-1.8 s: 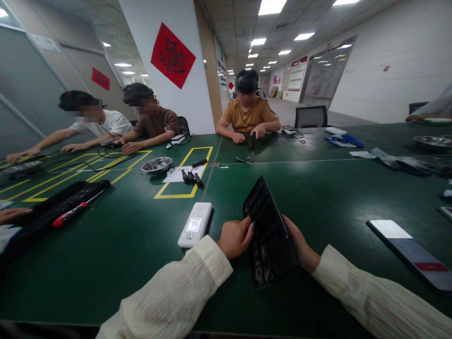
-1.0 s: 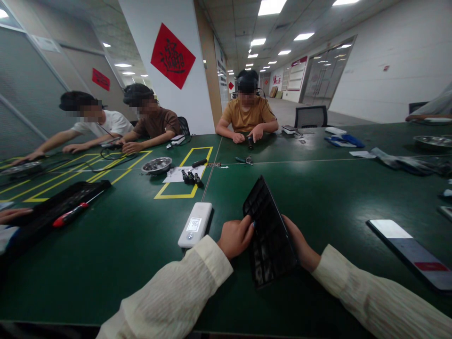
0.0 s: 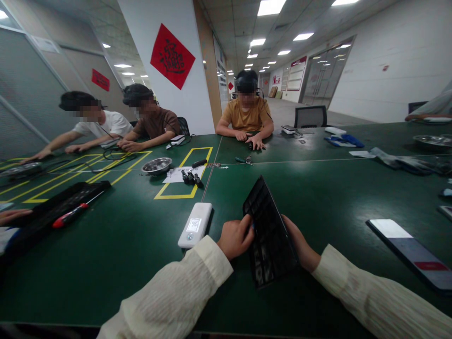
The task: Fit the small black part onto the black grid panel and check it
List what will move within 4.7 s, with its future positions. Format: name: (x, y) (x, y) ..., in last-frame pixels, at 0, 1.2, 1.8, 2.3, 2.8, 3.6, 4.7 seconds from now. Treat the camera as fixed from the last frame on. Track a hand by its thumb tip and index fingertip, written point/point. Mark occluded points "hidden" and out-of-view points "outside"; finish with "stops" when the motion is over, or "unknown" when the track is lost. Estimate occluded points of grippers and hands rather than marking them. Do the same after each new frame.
left hand: (252, 228)/(251, 226) (252, 225)/(250, 225) (252, 228)/(250, 228) (252, 226)/(247, 235) (250, 227)/(251, 224) (253, 226)/(248, 231) (252, 226)/(249, 230)

